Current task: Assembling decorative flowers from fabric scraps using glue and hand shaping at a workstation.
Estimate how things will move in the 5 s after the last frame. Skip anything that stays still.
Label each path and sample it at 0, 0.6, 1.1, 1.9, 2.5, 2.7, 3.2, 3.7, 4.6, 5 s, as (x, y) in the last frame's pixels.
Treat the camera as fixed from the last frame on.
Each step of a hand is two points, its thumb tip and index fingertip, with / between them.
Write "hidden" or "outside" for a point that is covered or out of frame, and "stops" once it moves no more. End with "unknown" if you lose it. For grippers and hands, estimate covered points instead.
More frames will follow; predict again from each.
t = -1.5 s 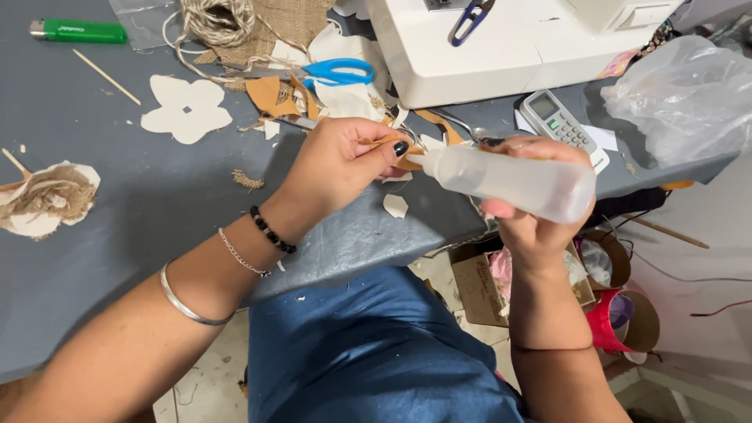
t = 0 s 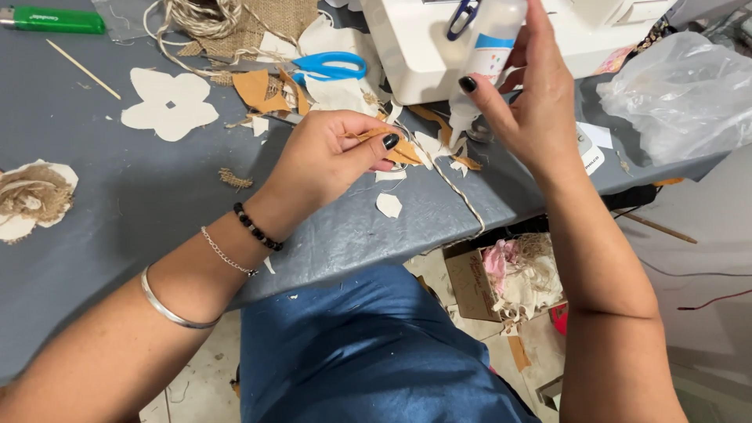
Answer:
clear plastic glue bottle: (484, 61) (475, 63) (481, 63) (481, 90) stops
orange fabric leaf: (397, 148) (398, 149) (397, 148) (388, 141) (371, 220) (362, 265) (393, 246) (408, 244) (393, 252) (390, 309)
burlap and white fabric flower on a stick: (33, 200) (33, 200) (33, 200) (33, 200) (33, 200) (33, 200) (33, 200) (34, 197) (343, 346) (354, 371)
left hand: (389, 140)/(398, 132) (388, 142)/(398, 135) (389, 142)/(398, 135) (390, 150)/(394, 129) (366, 233)/(343, 216) (354, 298)/(336, 291) (141, 274)/(117, 249) (31, 207)/(20, 173) (327, 364)/(318, 341) (340, 384)/(330, 359)
right hand: (472, 77)/outside (461, 87)/outside (469, 82)/(523, 6) (512, 67)/(538, 36) (387, 216)/(381, 203) (378, 284)/(363, 252) (385, 249)/(384, 231) (403, 253)/(400, 238) (391, 263)/(390, 236) (388, 320)/(379, 297)

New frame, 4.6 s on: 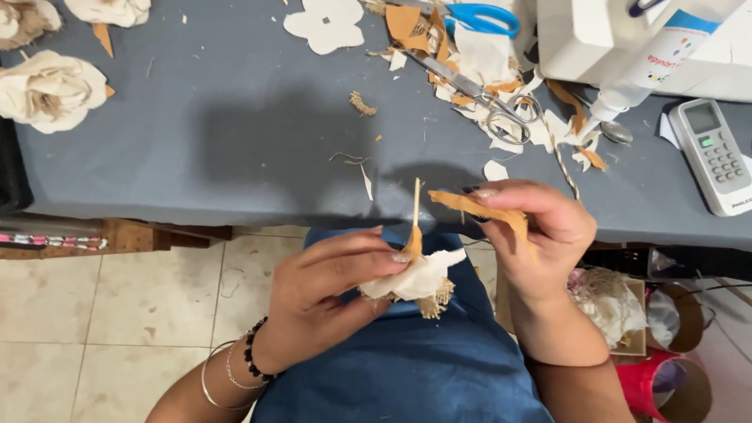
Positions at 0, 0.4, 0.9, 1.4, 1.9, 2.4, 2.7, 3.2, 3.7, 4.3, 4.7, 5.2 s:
orange fabric leaf: (488, 213) (472, 261) (457, 276) (483, 217) (504, 191) (515, 177) (511, 167) (515, 172) (486, 182) (498, 170) (486, 153) (485, 167)
burlap and white fabric flower on a stick: (416, 278) (421, 303) (410, 299) (411, 222) (446, 171) (453, 167) (455, 167) (457, 189) (437, 216) (445, 196) (430, 183) (426, 178)
left hand: (395, 289)/(398, 264) (402, 310)/(405, 283) (395, 303)/(399, 279) (386, 229)/(398, 201) (438, 170)/(444, 172) (446, 172)/(453, 179) (451, 173)/(443, 187) (419, 216)/(437, 184) (404, 221)/(412, 181) (405, 237)/(413, 231) (418, 222)/(416, 238) (425, 210)/(427, 223)
right hand: (483, 221)/(488, 198) (466, 270)/(464, 247) (467, 286)/(445, 252) (465, 217)/(444, 202) (460, 191)/(467, 170) (464, 173)/(467, 161) (452, 185)/(467, 162) (442, 204)/(466, 173) (431, 238)/(451, 208) (441, 216)/(465, 175) (440, 205)/(463, 160) (450, 210)/(497, 141)

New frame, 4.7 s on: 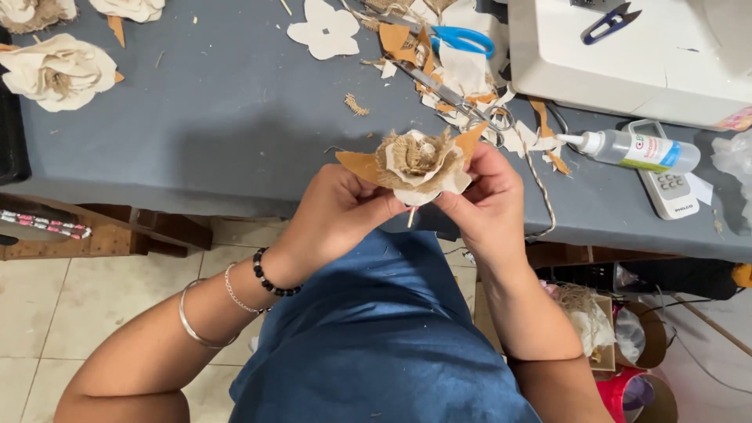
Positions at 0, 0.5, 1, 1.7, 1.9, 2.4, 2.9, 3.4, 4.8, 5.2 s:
orange fabric leaf: (469, 141) (468, 150) (473, 153) (474, 158) (452, 130) (447, 124) (442, 142) (453, 166) (410, 218) (405, 200)
burlap and white fabric flower on a stick: (419, 165) (416, 159) (427, 172) (411, 170) (400, 157) (400, 165) (396, 180) (395, 182) (390, 224) (378, 208)
left hand: (409, 195)/(406, 212) (415, 184)/(417, 197) (423, 199)/(414, 205) (422, 206)/(433, 190) (417, 194)/(429, 174) (426, 206)/(420, 161) (421, 213)/(398, 150) (415, 231)/(411, 133) (421, 252)/(400, 204) (391, 214)/(383, 197)
right hand: (427, 186)/(448, 148) (436, 191)/(478, 130) (435, 193)/(482, 132) (467, 174)/(528, 123) (447, 213)/(466, 182) (436, 190)/(440, 185) (425, 201)/(436, 183) (427, 202)/(436, 193) (434, 205)/(425, 201) (426, 205)/(424, 192)

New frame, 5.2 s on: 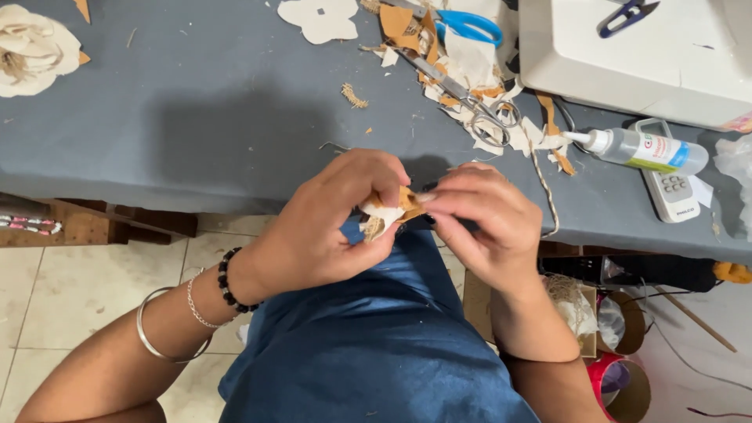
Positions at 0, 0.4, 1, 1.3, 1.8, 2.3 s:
orange fabric leaf: (410, 209) (396, 212) (406, 193) (409, 187) (404, 195) (401, 187)
burlap and white fabric flower on a stick: (381, 217) (384, 206) (378, 198) (378, 196) (388, 221) (377, 207)
left hand: (395, 224)/(387, 208) (411, 245)/(397, 186) (389, 207)/(393, 183) (380, 205)/(392, 180) (387, 202)/(394, 206) (354, 199)/(390, 190)
right hand: (431, 214)/(430, 201) (423, 199)/(423, 187) (419, 200)/(423, 186) (419, 205)/(430, 182) (420, 212)/(431, 182) (414, 220)/(433, 168)

